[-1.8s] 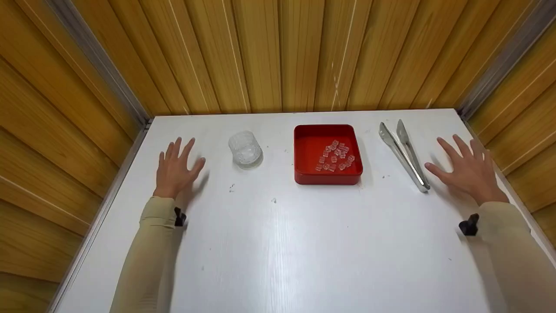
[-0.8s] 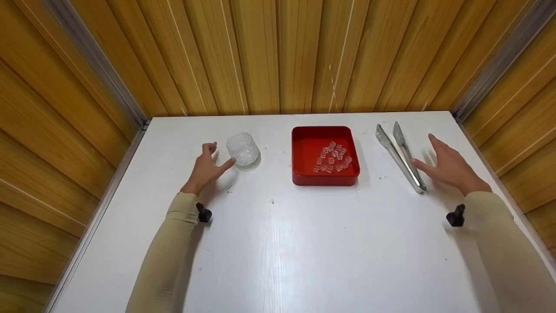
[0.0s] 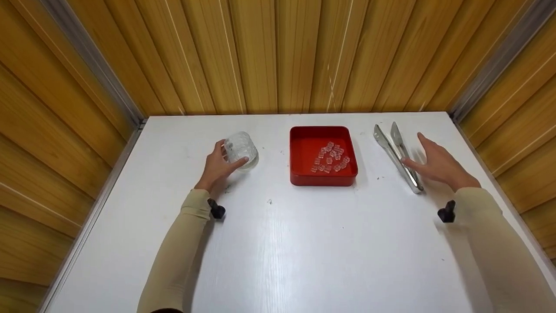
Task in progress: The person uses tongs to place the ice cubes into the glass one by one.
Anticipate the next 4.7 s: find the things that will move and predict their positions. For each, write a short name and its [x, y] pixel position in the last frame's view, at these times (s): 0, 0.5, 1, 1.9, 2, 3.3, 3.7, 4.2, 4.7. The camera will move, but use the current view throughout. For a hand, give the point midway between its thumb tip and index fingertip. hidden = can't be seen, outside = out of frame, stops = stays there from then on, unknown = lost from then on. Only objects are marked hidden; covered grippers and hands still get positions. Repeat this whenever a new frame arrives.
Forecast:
clear textured glass: [241, 150] [241, 149] [241, 148] [242, 148] [241, 148] [250, 164] [259, 175] [267, 181] [276, 187]
metal tongs: [399, 157] [399, 157] [399, 157] [397, 154] [397, 154] [403, 144] [408, 144] [414, 140] [415, 130]
left hand: [241, 152] [243, 151] [244, 151] [243, 151] [243, 151] [253, 166] [261, 176] [271, 183] [280, 187]
right hand: [415, 149] [409, 150] [402, 152] [402, 154] [402, 154] [413, 152] [416, 151] [420, 145] [421, 136]

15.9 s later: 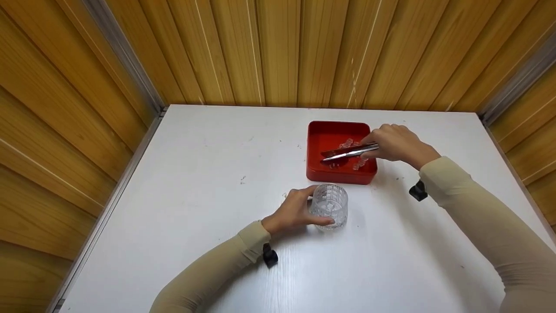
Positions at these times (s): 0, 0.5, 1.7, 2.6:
metal tongs: [357, 150] [356, 150] [357, 150] [373, 141]
clear ice cube: [330, 164] [330, 164] [328, 157] [337, 145]
right hand: [367, 157] [365, 156] [367, 156] [385, 149]

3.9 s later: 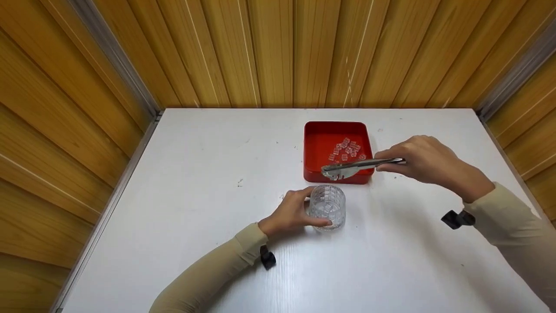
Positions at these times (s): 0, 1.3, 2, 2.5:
metal tongs: [369, 163] [361, 176] [364, 161] [363, 151]
right hand: [382, 171] [373, 183] [376, 168] [374, 158]

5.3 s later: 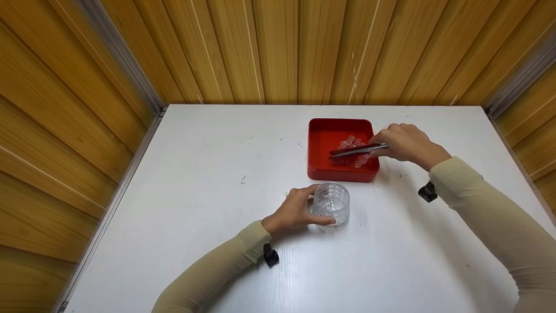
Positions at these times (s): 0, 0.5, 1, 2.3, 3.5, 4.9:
metal tongs: [364, 149] [364, 149] [368, 145] [372, 144] [371, 170] [369, 174]
clear ice cube: [338, 160] [337, 158] [335, 151] [334, 150] [328, 176] hidden
right hand: [376, 157] [376, 157] [379, 154] [384, 152] [383, 177] [381, 180]

